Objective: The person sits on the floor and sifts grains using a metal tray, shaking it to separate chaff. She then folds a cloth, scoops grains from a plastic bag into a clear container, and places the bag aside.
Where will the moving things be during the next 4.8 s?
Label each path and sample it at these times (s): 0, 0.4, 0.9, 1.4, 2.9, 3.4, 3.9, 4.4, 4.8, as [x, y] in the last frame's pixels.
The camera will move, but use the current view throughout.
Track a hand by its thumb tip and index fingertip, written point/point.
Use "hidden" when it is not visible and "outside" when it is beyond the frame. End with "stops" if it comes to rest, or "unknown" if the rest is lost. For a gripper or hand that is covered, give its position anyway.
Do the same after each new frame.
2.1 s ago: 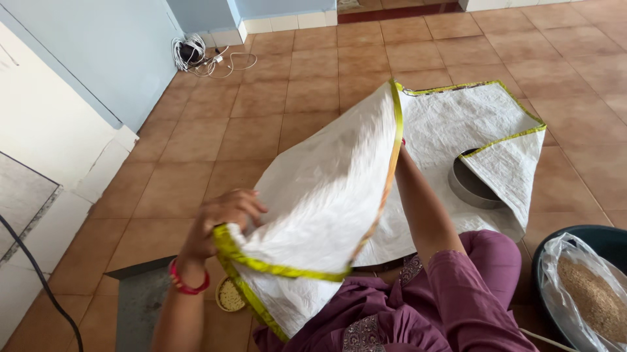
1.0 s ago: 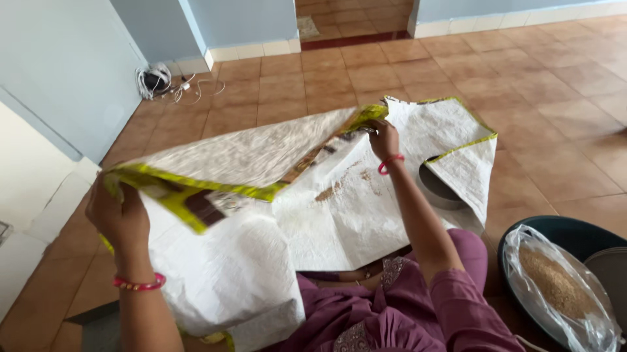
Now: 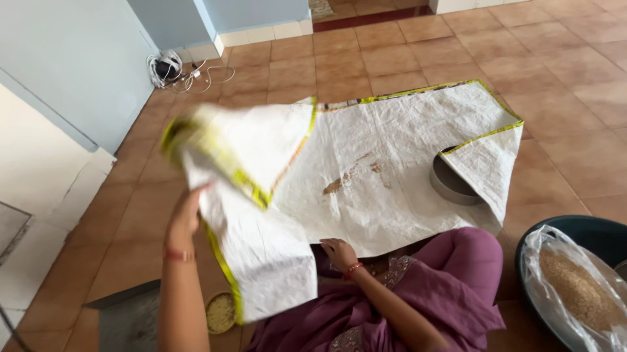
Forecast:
white woven sheet with yellow-green border: [333, 186] [356, 160] [370, 123] [327, 112] [318, 164] [332, 168] [335, 162] [316, 165] [316, 165]
left hand: [209, 184]/[214, 181] [268, 35]/[275, 34] outside [131, 37]/[146, 26] [258, 215]/[256, 224] [241, 227]/[248, 239] [251, 252]/[246, 243] [218, 266]/[210, 262] [145, 323]/[130, 315]
right hand: [322, 244]/[321, 240] [354, 217]/[351, 220] [406, 194]/[401, 189] [414, 203]/[407, 203] [412, 206]/[428, 199] [421, 203]/[436, 198] [420, 197]/[434, 193] [417, 195]/[430, 192] [385, 201]/[394, 190]

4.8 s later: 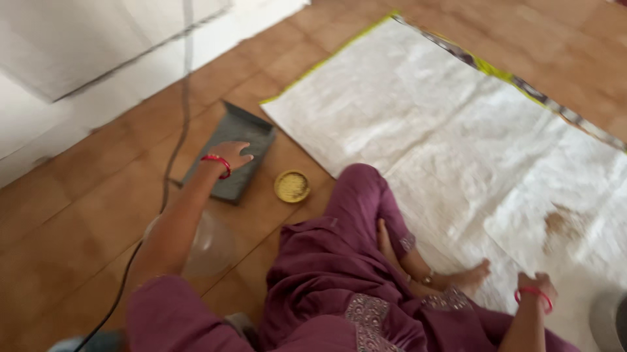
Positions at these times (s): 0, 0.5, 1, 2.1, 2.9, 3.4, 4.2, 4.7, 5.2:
clear plastic jar: [201, 244] [185, 239] [303, 147] [584, 203] [549, 195] [505, 200] [524, 210] stops
left hand: [250, 159]/[246, 144] [166, 214]/[174, 205] [284, 140]/[320, 132] [534, 221]/[532, 176] [514, 176]/[502, 168] [481, 176]/[469, 182] [467, 240]/[453, 223] outside outside
right hand: [519, 265]/[541, 265] [499, 256]/[512, 254] [448, 227]/[444, 217] [550, 239]/[606, 242] [581, 240]/[581, 227] [537, 230]/[536, 217] outside outside outside

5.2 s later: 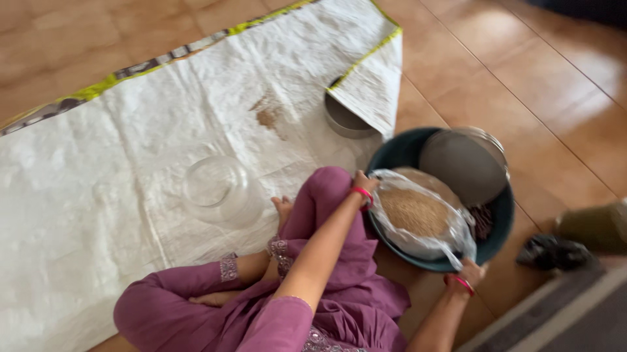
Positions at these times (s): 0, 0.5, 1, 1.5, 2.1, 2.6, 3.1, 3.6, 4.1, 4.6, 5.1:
dark teal plastic basin: [441, 198] [415, 186] [40, 239] outside [67, 218] [58, 229] stops
plastic bag of grain: [419, 213] [397, 210] [89, 262] [29, 305] [92, 231] [75, 238] [42, 251] [27, 259] [37, 243] [69, 243] [71, 236]
left hand: [380, 180]/[363, 171] [319, 203]/[311, 192] outside outside [29, 289]/[28, 291] [33, 285]/[7, 290] outside/[4, 289] outside [47, 262]/[24, 250] [54, 256]/[16, 246] [73, 258]/[67, 248]
right hand: [464, 258]/[486, 248] [463, 244]/[478, 224] [200, 183]/[197, 158] [80, 223]/[65, 206] [136, 188]/[129, 169] [117, 196]/[101, 179] [64, 191]/[47, 179] [64, 183]/[47, 173] [48, 249]/[27, 244] [120, 244]/[87, 223] [101, 211]/[102, 203]

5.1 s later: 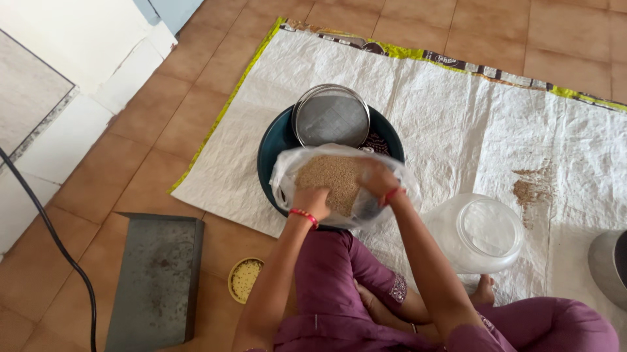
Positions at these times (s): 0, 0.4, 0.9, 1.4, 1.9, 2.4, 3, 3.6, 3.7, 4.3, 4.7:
left hand: [328, 203]/[330, 191] [328, 197]/[319, 180] [323, 164]/[324, 165] [324, 166]/[329, 162] [324, 170]/[334, 165] [381, 185]/[396, 178] [469, 201]/[483, 202] [477, 206]/[478, 202] [472, 205]/[477, 200] [448, 199]/[453, 191] [331, 175]/[330, 170]
right hand: [359, 178]/[360, 170] [353, 222]/[358, 220] [347, 160]/[344, 157] [350, 165]/[340, 163] [360, 167]/[350, 167] [425, 183]/[411, 181] [516, 215]/[504, 213] [488, 204]/[475, 204] [478, 207]/[470, 207] [484, 211]/[481, 209] [365, 182]/[361, 176]

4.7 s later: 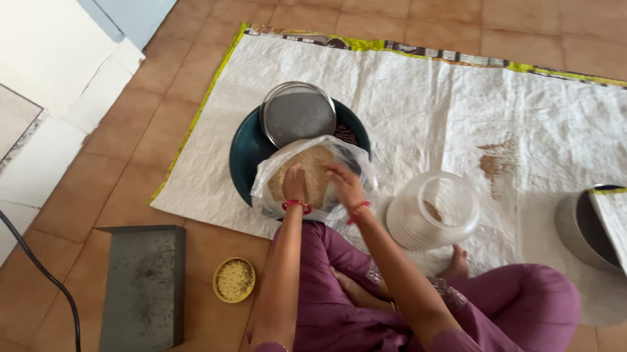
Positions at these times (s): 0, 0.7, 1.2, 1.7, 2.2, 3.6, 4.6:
left hand: [301, 168]/[301, 163] [295, 159]/[300, 158] [293, 159]/[303, 153] [325, 163]/[340, 158] [422, 177]/[439, 173] [382, 164]/[390, 171] [300, 155]/[304, 151]
right hand: [332, 172]/[327, 166] [319, 154]/[310, 154] [327, 153]/[318, 153] [366, 160]/[355, 161] [473, 186]/[459, 183] [454, 167]/[442, 181] [309, 159]/[308, 161]

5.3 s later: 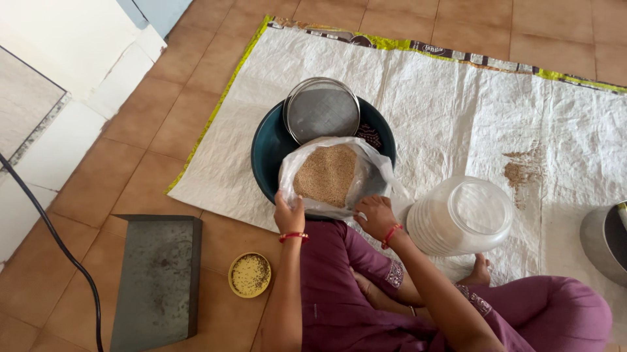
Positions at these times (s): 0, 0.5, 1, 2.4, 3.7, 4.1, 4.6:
plastic bag of grain: [331, 177] [331, 179] [318, 184] [404, 306] [366, 340] [366, 305] [362, 307]
left hand: [299, 194]/[282, 189] [295, 190]/[294, 193] [336, 196]/[327, 181] [370, 269]/[407, 259] [356, 274]/[342, 217] [347, 237]/[348, 233] [359, 239]/[360, 228]
right hand: [354, 221]/[355, 213] [385, 185]/[414, 157] [335, 175]/[335, 157] [570, 226]/[576, 196] [397, 277]/[385, 265] [383, 273]/[385, 225] [340, 256]/[332, 231]

